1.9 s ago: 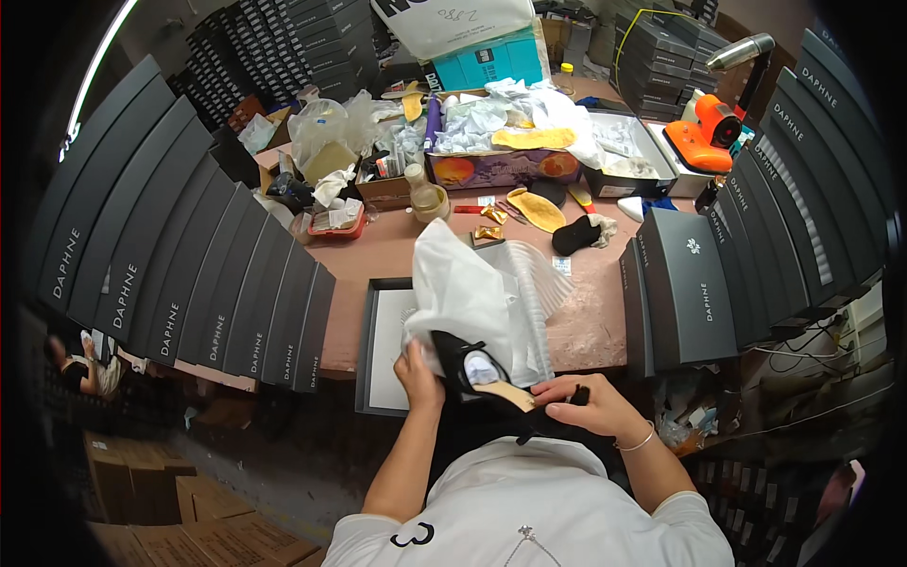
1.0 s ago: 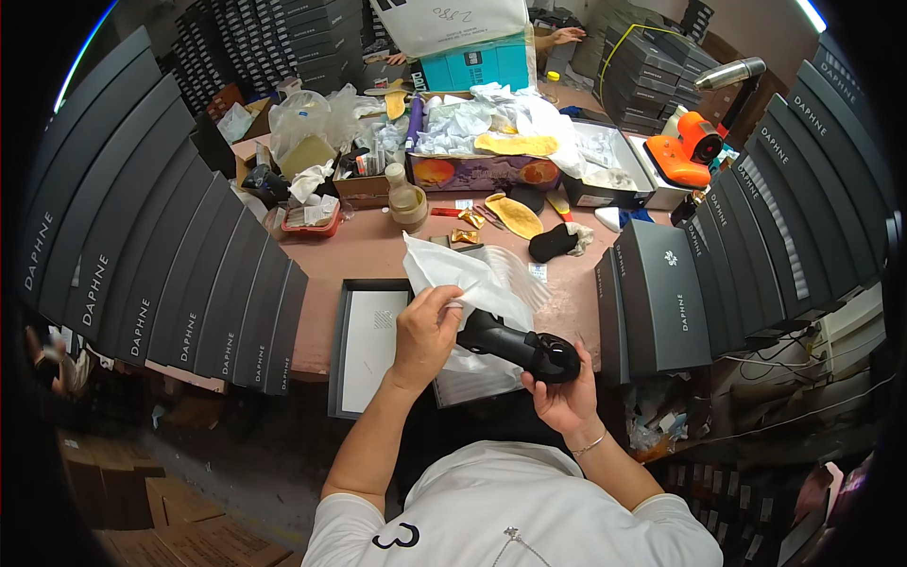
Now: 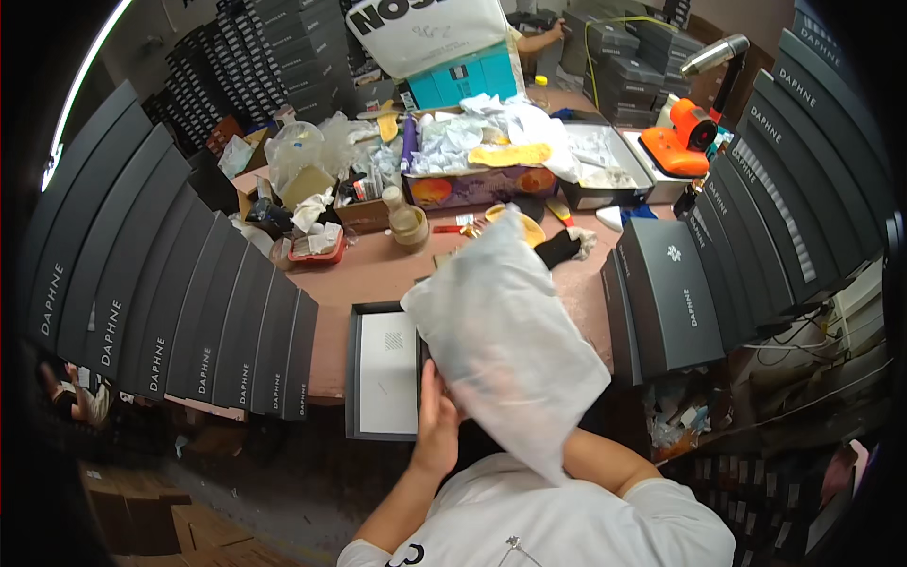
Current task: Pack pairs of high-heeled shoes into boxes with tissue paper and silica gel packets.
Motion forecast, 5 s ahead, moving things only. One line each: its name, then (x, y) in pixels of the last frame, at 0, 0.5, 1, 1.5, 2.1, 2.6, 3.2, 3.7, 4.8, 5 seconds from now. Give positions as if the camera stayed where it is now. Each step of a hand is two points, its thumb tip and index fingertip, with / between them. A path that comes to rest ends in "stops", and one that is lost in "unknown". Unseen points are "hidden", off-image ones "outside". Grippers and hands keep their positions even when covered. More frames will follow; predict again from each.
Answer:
white shoe dust bag: (505, 340) (470, 349) (481, 332) (471, 317) hidden hidden hidden hidden hidden hidden
gray shoebox base: (486, 356) (486, 356) (486, 356) (486, 356) (486, 356) (474, 343) (655, 290) hidden (647, 271) (647, 271)
gray DAPHNE shoebox lid: (385, 370) (385, 370) (385, 370) (385, 370) (375, 351) (472, 338) (685, 262) hidden (699, 261) (699, 261)
white ribbed foam sheet: (523, 302) (523, 302) (516, 310) (512, 312) (460, 334) hidden hidden hidden hidden hidden
gray DAPHNE shoebox lid: (59, 191) (59, 191) (59, 191) (59, 191) (59, 191) (59, 191) (59, 191) (42, 251) (481, 355) (498, 332)
gray shoebox base: (79, 206) (79, 206) (79, 206) (79, 206) (79, 206) (79, 206) (79, 206) (48, 292) (479, 366) (500, 346)
left hand: (467, 404)/(453, 366) (416, 337)/(394, 286) (493, 341)/(479, 333) (494, 339)/(485, 322) (402, 391)/(394, 388) (432, 348)/(424, 337) (582, 336)/(582, 292) (436, 363)/(445, 339) (437, 378)/(444, 368) (443, 364)/(455, 354)
right hand: (465, 395)/(462, 352) (510, 424)/(512, 359) (532, 339)/(542, 320) (564, 289)/(546, 297) (449, 370)/(452, 323) (500, 326)/(508, 314) (732, 247)/(730, 224) unknown

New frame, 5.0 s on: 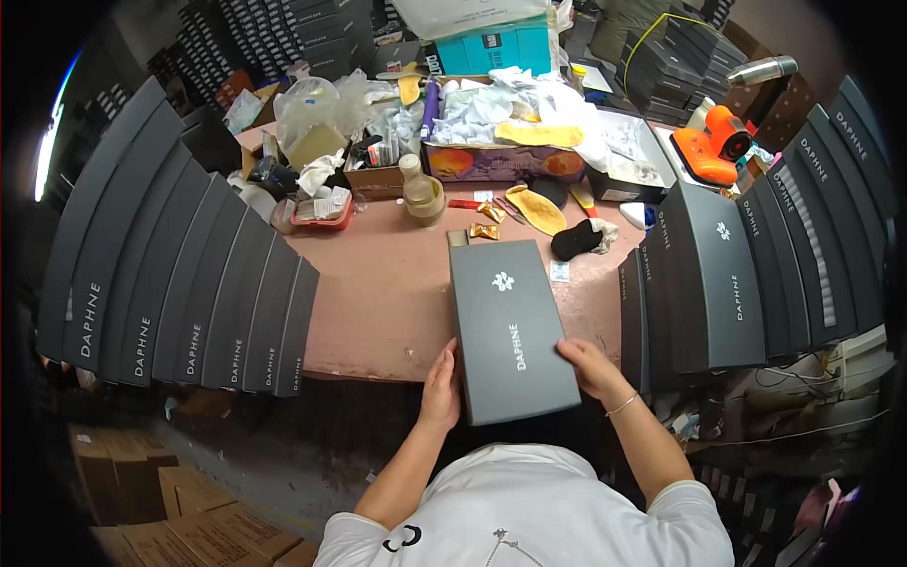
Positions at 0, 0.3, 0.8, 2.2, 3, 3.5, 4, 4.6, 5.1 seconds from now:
gray DAPHNE shoebox lid: (512, 330) (436, 296) (407, 339) stops
gray shoebox base: (509, 340) (514, 334) (514, 334) (514, 334) (514, 334) (515, 337) (511, 311) (496, 323) (494, 319)
white ribbed foam sheet: hidden (513, 330) (512, 334) (413, 337) (494, 336) (514, 333) (517, 325) (502, 330) (502, 328)
small silica gel packets: hidden hidden hidden (428, 342) (479, 337) hidden hidden hidden hidden
white shoe dust bag: hidden hidden hidden (539, 336) (644, 294) (644, 294) (644, 294) (617, 309) (496, 360)
left hand: (445, 353)/(457, 340) (335, 358)/(345, 325) (416, 398)/(410, 378) (426, 328)/(433, 315) (477, 333)/(478, 322) (470, 349)/(453, 335) (447, 323)/(458, 306) (474, 352)/(441, 307) (430, 358)/(428, 336)
right hand: (556, 343)/(547, 351) (446, 404)/(439, 380) (540, 352)/(545, 342) (512, 369)/(524, 356) (583, 314)/(576, 315) (510, 444)/(497, 422) (573, 318)/(561, 287) (585, 320)/(597, 312) (499, 340)/(505, 298)

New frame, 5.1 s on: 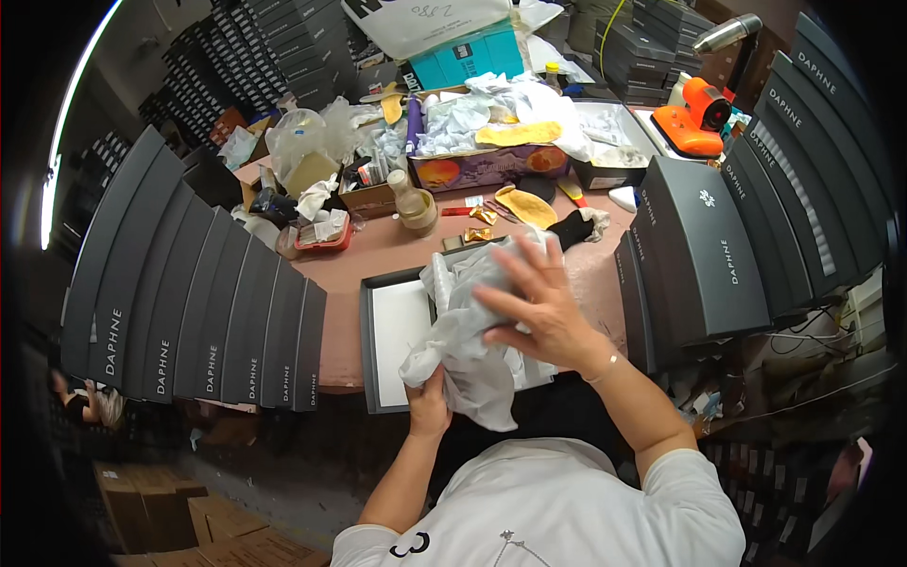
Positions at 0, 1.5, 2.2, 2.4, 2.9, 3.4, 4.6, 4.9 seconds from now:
white shoe dust bag: (475, 340) (344, 299) (400, 292) stops
black high-heeled shoe: hidden (552, 234) (454, 369) (458, 381) (450, 365) (449, 364) (455, 383) (449, 397)
crumpled tissue paper wad: hidden (577, 243) (452, 344) (446, 353) (445, 356) (489, 277) stops
white foam toe insert: hidden hidden hidden hidden hidden (438, 341) (476, 312) (476, 312)
left hand: (434, 358)/(431, 338) (227, 327)/(260, 299) (420, 342)/(478, 346) (417, 363)/(459, 346) (412, 365)/(453, 349) (406, 347)/(452, 342) (392, 333)/(398, 321) (390, 341)/(392, 325)
right hand: (493, 331)/(492, 290) (618, 252)/(606, 257) (471, 330)/(469, 309) (451, 374)/(439, 340) (450, 400)/(434, 328) (498, 300)/(498, 272) (403, 386)/(418, 371) (420, 426)/(429, 403)

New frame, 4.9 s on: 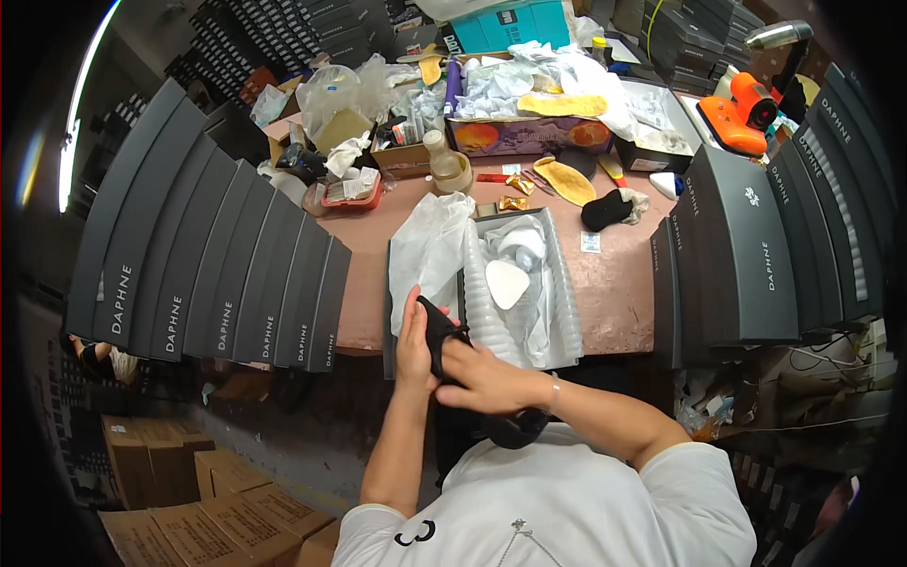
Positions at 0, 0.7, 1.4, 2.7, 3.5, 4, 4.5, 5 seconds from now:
black high-heeled shoe: (471, 369) (466, 392) (475, 356) (471, 339) (469, 332) (469, 340) (488, 340) (427, 326)
crumpled tissue paper wad: (522, 249) (522, 249) (522, 249) (522, 249) (523, 238) (528, 250) (479, 314) (403, 309)
white foam toe insert: (506, 283) (506, 283) (509, 279) (469, 335) (459, 305) (461, 312) hidden hidden
left hand: (416, 305)/(419, 287) (436, 312)/(447, 297) (433, 331)/(478, 323) (454, 323)/(466, 315) (439, 309)/(475, 307) (443, 320)/(485, 326) (464, 323)/(491, 317) (417, 320)/(463, 308)
right hand: (438, 397)/(449, 373) (492, 411)/(479, 403) (522, 285)/(523, 280) (499, 345)/(490, 332) (524, 250)/(524, 234) (539, 278)/(518, 246) (481, 331)/(482, 295) (503, 351)/(502, 285)

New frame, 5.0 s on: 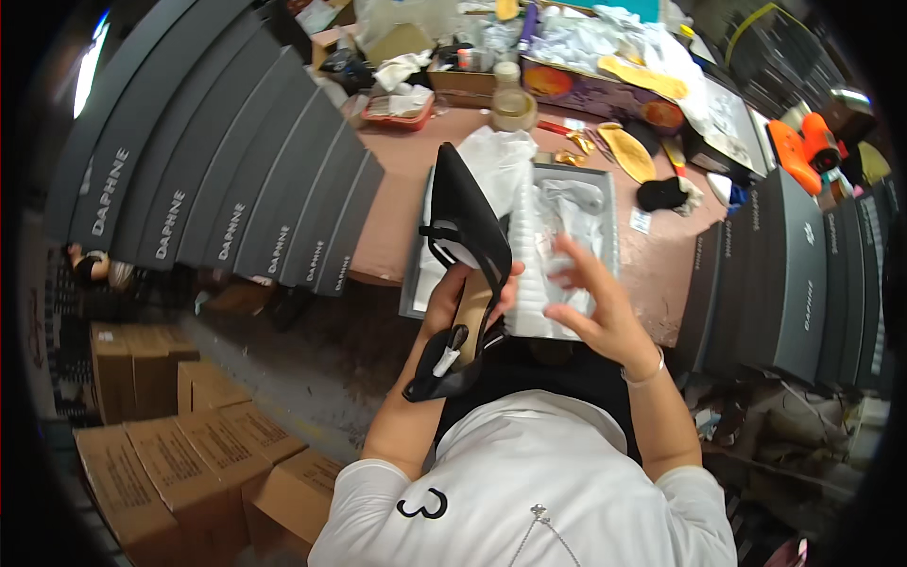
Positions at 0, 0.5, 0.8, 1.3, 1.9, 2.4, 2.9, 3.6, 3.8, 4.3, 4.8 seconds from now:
black high-heeled shoe: (468, 269) (442, 300) (444, 298) (490, 384) (774, 487) (773, 373) hidden (802, 397) hidden (853, 401) (787, 370)
crumpled tissue paper wad: (449, 245) hidden hidden hidden (747, 495) (756, 384) hidden hidden hidden (833, 413) (801, 415)
left hand: (458, 261)/(511, 257) (464, 271)/(472, 263) (463, 267)/(471, 262) (530, 367)/(531, 359) (721, 340)/(713, 352) (654, 321)/(652, 326) (658, 332)/(654, 336) (651, 341)/(648, 347) (640, 343)/(635, 347) (641, 330)/(633, 334) (636, 347)/(629, 348)
right hand: (547, 313)/(561, 242) (515, 380)/(507, 347) (519, 367)/(515, 338) (566, 403)/(542, 361) (734, 481)/(752, 491) (743, 388)/(761, 387) unknown

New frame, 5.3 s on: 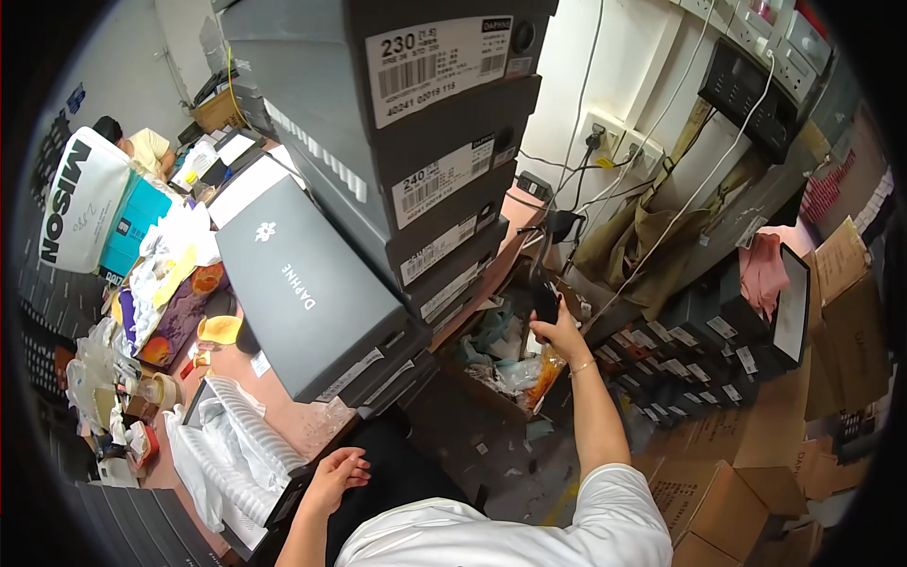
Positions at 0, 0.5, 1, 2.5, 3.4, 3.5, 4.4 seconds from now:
black high-heeled shoe: (550, 269) (267, 457) outside hidden hidden hidden hidden
crumpled tissue paper wad: (407, 409) (314, 510) outside hidden hidden hidden hidden
left hand: (355, 453)/(362, 454) (271, 510)/(267, 478) outside unknown
right hand: (533, 324)/(546, 292) (353, 526)/(315, 491) (197, 561)/(203, 560) unknown

